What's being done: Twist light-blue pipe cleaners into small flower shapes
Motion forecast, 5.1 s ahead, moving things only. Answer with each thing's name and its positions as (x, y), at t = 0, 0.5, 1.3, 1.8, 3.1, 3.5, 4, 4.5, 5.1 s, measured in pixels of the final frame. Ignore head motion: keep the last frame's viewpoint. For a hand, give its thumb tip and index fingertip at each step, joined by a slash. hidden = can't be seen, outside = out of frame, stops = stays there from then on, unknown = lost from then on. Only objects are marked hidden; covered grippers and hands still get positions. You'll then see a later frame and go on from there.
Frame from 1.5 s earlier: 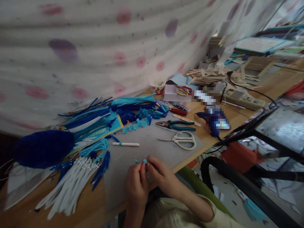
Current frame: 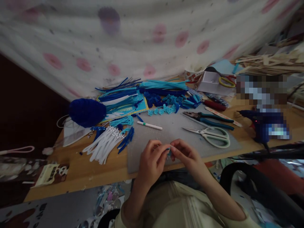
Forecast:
light-blue pipe cleaner flower: (169, 151) (167, 150) (170, 146) (174, 150) (169, 158) (172, 160) (172, 163) (170, 156) (168, 154)
left hand: (166, 151)/(169, 145) (166, 151)/(166, 152) (169, 154)/(171, 154) (171, 146)/(171, 155) (169, 152)/(168, 155) (172, 155)/(169, 156) (170, 160)/(170, 160) (165, 149)/(167, 152) (166, 147)/(167, 151)
right hand: (171, 147)/(171, 149) (171, 149)/(170, 153) (173, 147)/(171, 152) (179, 146)/(174, 151) (176, 153)/(171, 153) (176, 154)/(175, 156) (173, 158)/(171, 158) (171, 152)/(173, 154) (170, 150)/(173, 154)

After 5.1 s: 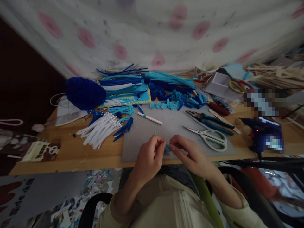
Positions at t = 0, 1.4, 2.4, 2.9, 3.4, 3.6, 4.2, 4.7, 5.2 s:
light-blue pipe cleaner flower: (167, 149) (171, 149) (173, 151) (184, 147) (183, 149) (181, 148) (184, 148) (180, 144) (178, 147)
left hand: (166, 142)/(166, 146) (167, 141)/(167, 146) (172, 144)/(168, 147) (188, 154)/(187, 154) (187, 144)/(177, 147) (186, 143)/(176, 146) (181, 141)/(179, 141) (178, 143)/(177, 144) (176, 144)/(178, 147)
right hand: (170, 145)/(172, 150) (173, 152)/(173, 149) (181, 151)/(177, 155) (184, 148)/(186, 158) (187, 151)/(181, 155) (185, 151)/(179, 155) (193, 145)/(187, 151) (186, 146)/(185, 152) (185, 146)/(181, 144)

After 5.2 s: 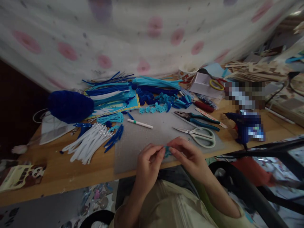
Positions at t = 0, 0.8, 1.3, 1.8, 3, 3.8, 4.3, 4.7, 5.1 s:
light-blue pipe cleaner flower: (167, 151) (166, 158) (169, 157) (170, 155) (167, 156) (168, 156) (163, 149) (164, 153) (163, 153)
left hand: (165, 148)/(168, 151) (167, 149)/(164, 157) (170, 149)/(168, 158) (168, 156)/(169, 156) (164, 151)/(165, 157) (165, 149)/(166, 154) (166, 150)/(161, 144) (165, 156)/(166, 147) (167, 157)/(163, 151)
right hand: (172, 149)/(170, 148) (172, 155)/(168, 160) (179, 161)/(172, 164) (169, 157)/(172, 166) (171, 158)/(169, 162) (171, 152)/(171, 159) (170, 150)/(167, 156) (170, 152)/(169, 157) (170, 155)/(170, 162)

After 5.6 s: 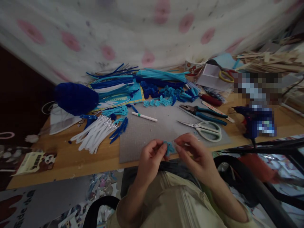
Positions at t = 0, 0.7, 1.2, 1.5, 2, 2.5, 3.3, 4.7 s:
light-blue pipe cleaner flower: (170, 148) (168, 144) (170, 146) (172, 149) (172, 144) (169, 144) (167, 145) (168, 141)
left hand: (169, 143)/(168, 147) (166, 139)/(167, 144) (169, 137)/(168, 148) (174, 139)/(171, 148) (174, 150)/(177, 148) (164, 143)/(166, 145) (165, 140)/(166, 146) (165, 141)/(165, 140)
right hand: (176, 147)/(174, 145) (171, 144)/(172, 150) (175, 143)/(174, 150) (180, 150)/(174, 152) (175, 144)/(176, 154) (170, 146)/(171, 146) (170, 145)/(167, 150) (174, 139)/(174, 145)

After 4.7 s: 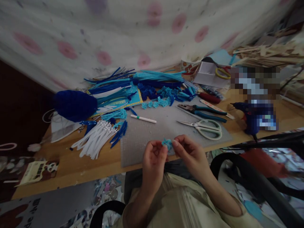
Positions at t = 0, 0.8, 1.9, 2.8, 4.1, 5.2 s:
light-blue pipe cleaner flower: (167, 144) (166, 141) (168, 146) (172, 148) (174, 147) (174, 146)
left hand: (164, 143)/(164, 142) (164, 144)/(161, 141) (164, 148)/(163, 140) (164, 140)/(164, 144) (174, 148)/(173, 150) (169, 146)/(174, 143)
right hand: (172, 142)/(173, 147) (172, 142)/(171, 151) (171, 146)/(165, 149) (173, 146)/(168, 150) (175, 146)/(175, 150) (173, 147)/(172, 152)

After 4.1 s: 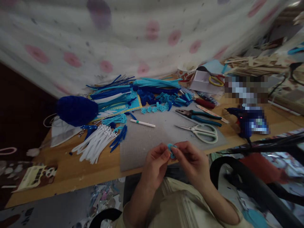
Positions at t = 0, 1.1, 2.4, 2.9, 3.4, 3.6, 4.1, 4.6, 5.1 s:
left hand: (172, 150)/(171, 153) (167, 149)/(171, 146) (171, 149)/(172, 151) (170, 151)/(172, 151) (165, 146)/(165, 148) (167, 146)/(168, 149) (170, 146)/(171, 149) (171, 145)/(172, 148) (165, 147)/(168, 147)
right hand: (173, 149)/(173, 152) (170, 149)/(170, 154) (177, 144)/(176, 154) (175, 149)/(175, 154) (171, 151)/(169, 146) (173, 152)/(171, 147) (174, 151)/(174, 146) (177, 147)/(173, 145) (171, 146)/(170, 144)

